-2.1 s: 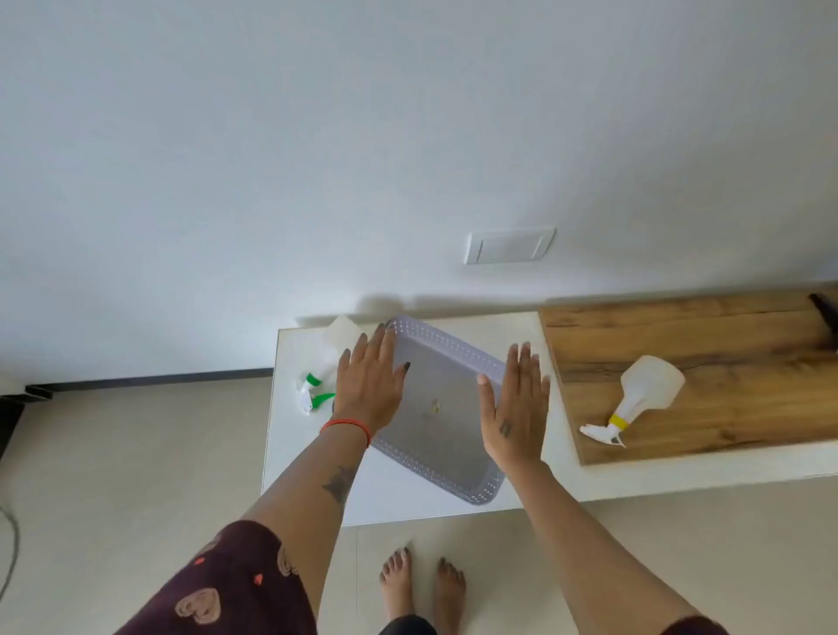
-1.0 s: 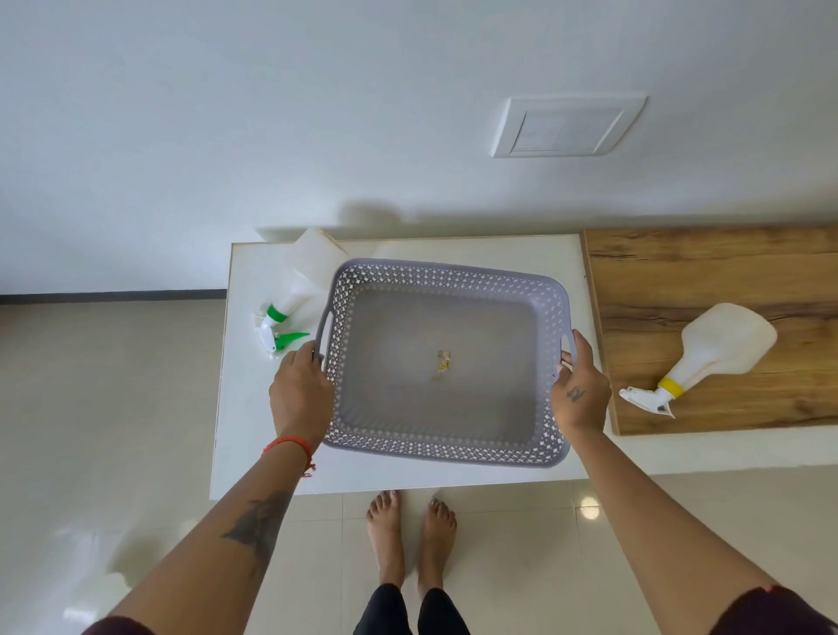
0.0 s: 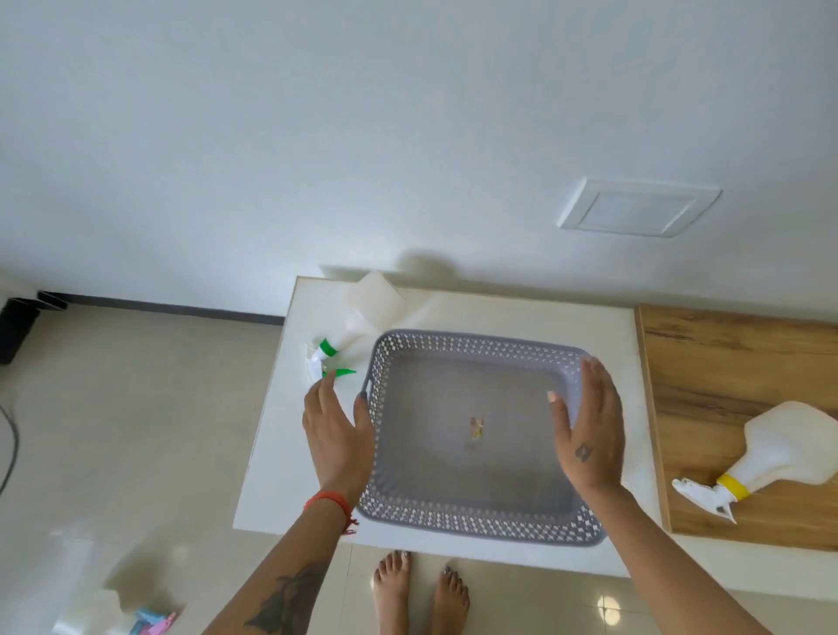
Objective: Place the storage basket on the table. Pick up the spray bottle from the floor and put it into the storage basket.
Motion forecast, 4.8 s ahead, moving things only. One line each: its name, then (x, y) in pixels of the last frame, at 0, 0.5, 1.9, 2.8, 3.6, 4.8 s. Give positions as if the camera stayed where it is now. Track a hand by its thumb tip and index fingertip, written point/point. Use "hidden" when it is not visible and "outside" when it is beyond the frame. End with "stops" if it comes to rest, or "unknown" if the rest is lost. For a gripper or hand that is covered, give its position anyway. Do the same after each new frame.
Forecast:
spray bottle with green collar and trigger: (357, 318) (359, 302) (418, 369) (407, 371) stops
spray bottle with yellow collar and all-white head: (775, 454) (775, 454) (775, 454) (775, 454) (792, 454) (484, 385)
left hand: (360, 388)/(333, 368) (340, 312)/(342, 325) (413, 383)/(417, 344) (576, 482)/(568, 453) (717, 497)/(709, 470) (444, 402)/(456, 400)
right hand: (547, 383)/(572, 353) (345, 301)/(354, 266) (394, 405)/(433, 352) (595, 458)/(647, 395) (730, 485)/(730, 465) (482, 382)/(496, 358)

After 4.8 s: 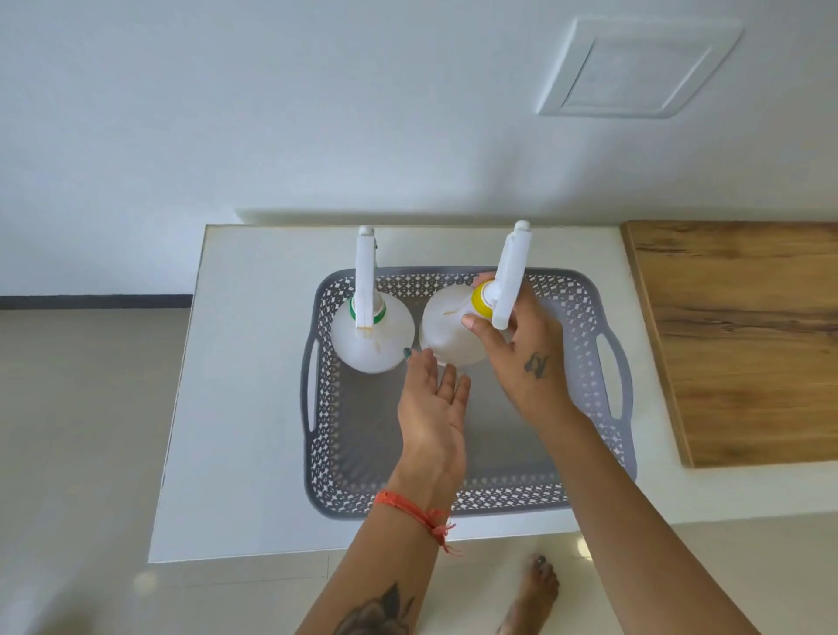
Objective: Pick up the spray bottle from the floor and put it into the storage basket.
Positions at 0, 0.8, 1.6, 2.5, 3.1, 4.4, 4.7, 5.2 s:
spray bottle with yellow trigger and blue nozzle: hidden outside outside outside outside (728, 474) (566, 353) (551, 335)
left hand: (417, 352)/(431, 352) (540, 441)/(553, 429) outside outside outside (589, 454)/(585, 422) (528, 373)/(525, 362) (519, 360)/(516, 350)
right hand: (463, 318)/(478, 286) (657, 437)/(690, 389) outside outside outside (703, 427)/(757, 380) (555, 332)/(585, 294) (535, 323)/(570, 274)

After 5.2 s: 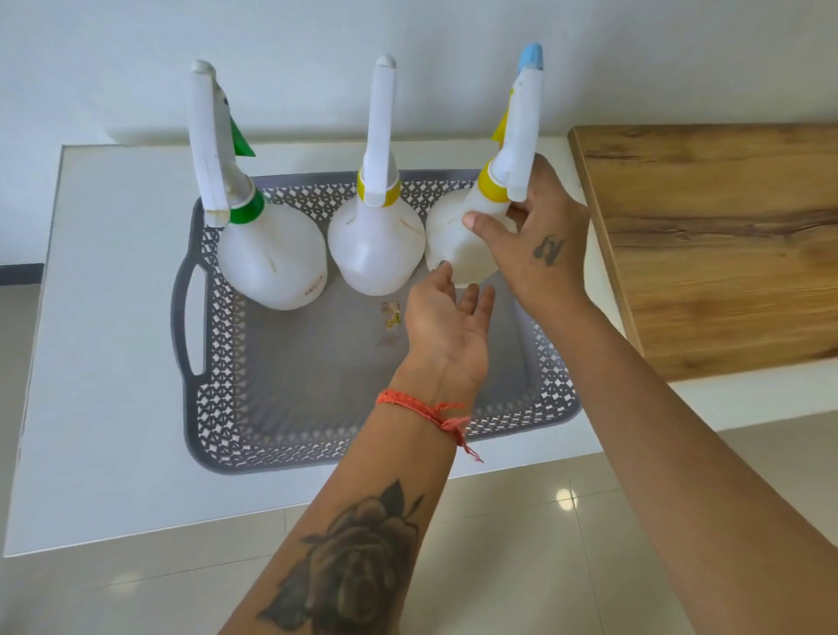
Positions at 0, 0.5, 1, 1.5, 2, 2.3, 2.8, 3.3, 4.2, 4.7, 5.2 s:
spray bottle with blue head and pink trigger: outside outside outside outside outside outside outside outside (741, 472) (505, 314) (502, 309)
left hand: (451, 272)/(452, 267) (681, 417)/(676, 402) outside outside outside outside outside outside (804, 602)/(744, 543) (482, 422)/(462, 347) (479, 401)/(468, 342)
right hand: (465, 223)/(502, 161) (791, 421)/(800, 376) outside outside outside outside outside outside outside (527, 350)/(539, 274) (518, 338)/(517, 277)

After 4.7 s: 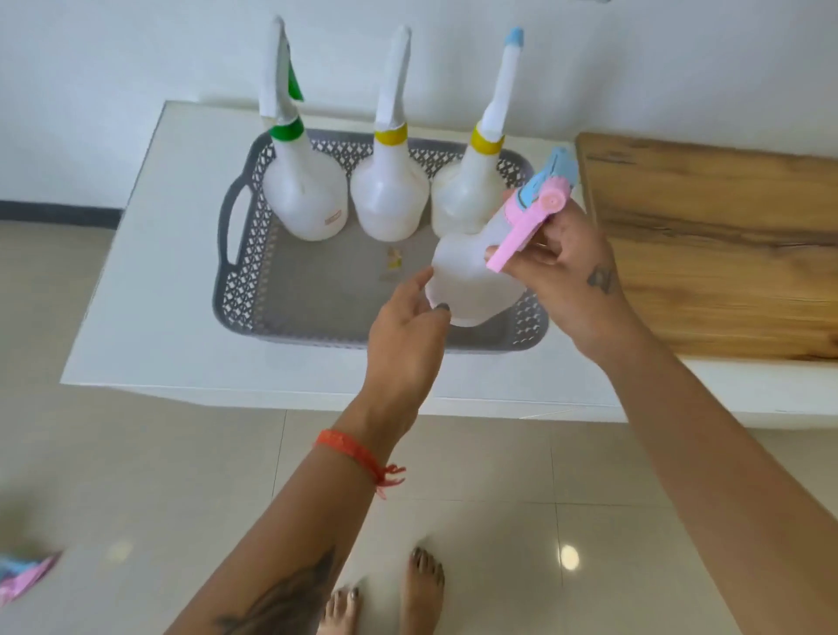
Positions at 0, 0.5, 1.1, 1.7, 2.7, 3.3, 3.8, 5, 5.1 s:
spray bottle with blue head and pink trigger: (487, 262) (491, 271) (490, 280) stops
spray bottle with pink head and blue trigger: (24, 576) (24, 576) (24, 576) (24, 576) (24, 576) outside outside (358, 201) (363, 204)
left hand: (442, 318)/(438, 262) (448, 316)/(450, 275) (379, 320)/(372, 284) outside outside outside outside (295, 226)/(298, 225) (314, 266)/(295, 229)
right hand: (481, 252)/(503, 203) (489, 270)/(495, 221) (515, 333)/(537, 305) outside/(23, 359) outside outside outside (331, 157)/(377, 134) (341, 184)/(381, 150)

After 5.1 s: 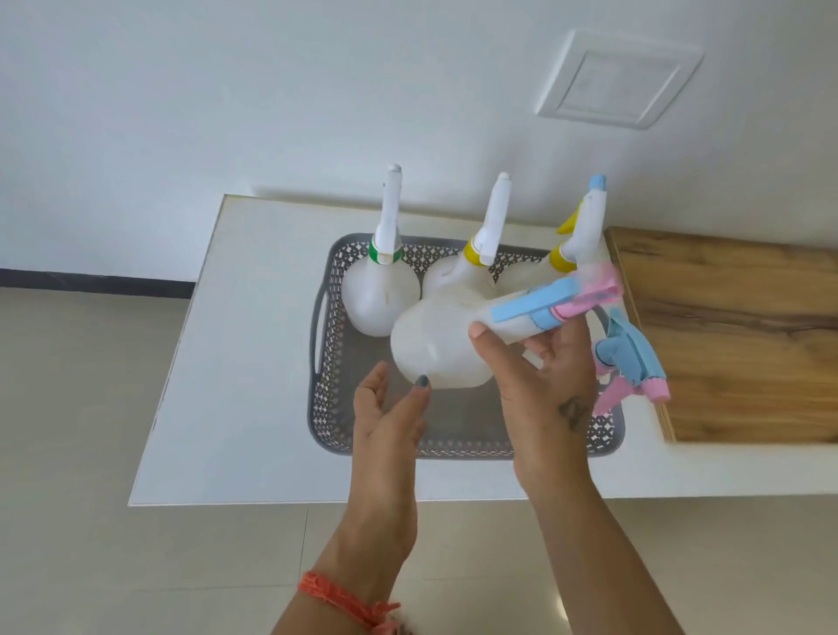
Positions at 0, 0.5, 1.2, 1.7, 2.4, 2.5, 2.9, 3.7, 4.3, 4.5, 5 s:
spray bottle with pink head and blue trigger: (471, 331) (476, 371) stops
left hand: (429, 394)/(396, 350) (453, 431)/(461, 378) (341, 443)/(334, 398) outside unknown
right hand: (471, 328)/(515, 303) (484, 381)/(498, 340) (475, 459)/(498, 446) outside unknown

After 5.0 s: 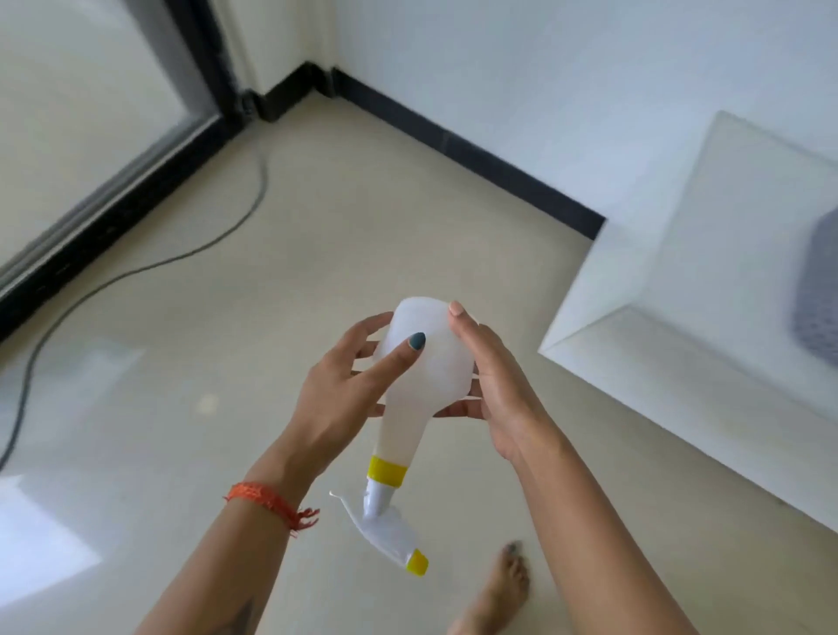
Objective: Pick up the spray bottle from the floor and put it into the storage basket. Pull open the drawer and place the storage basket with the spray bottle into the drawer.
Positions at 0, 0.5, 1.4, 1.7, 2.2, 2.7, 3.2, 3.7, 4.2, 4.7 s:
spray bottle with yellow collar and yellow nozzle: (416, 386) (791, 341) outside outside outside stops
left hand: (431, 336)/(415, 302) outside outside outside outside outside (746, 345)/(686, 318) (683, 326)/(619, 301) (691, 324)/(616, 301) (701, 323)/(619, 305)
right hand: (467, 302)/(448, 322) outside/(835, 293) outside outside outside outside outside outside outside outside

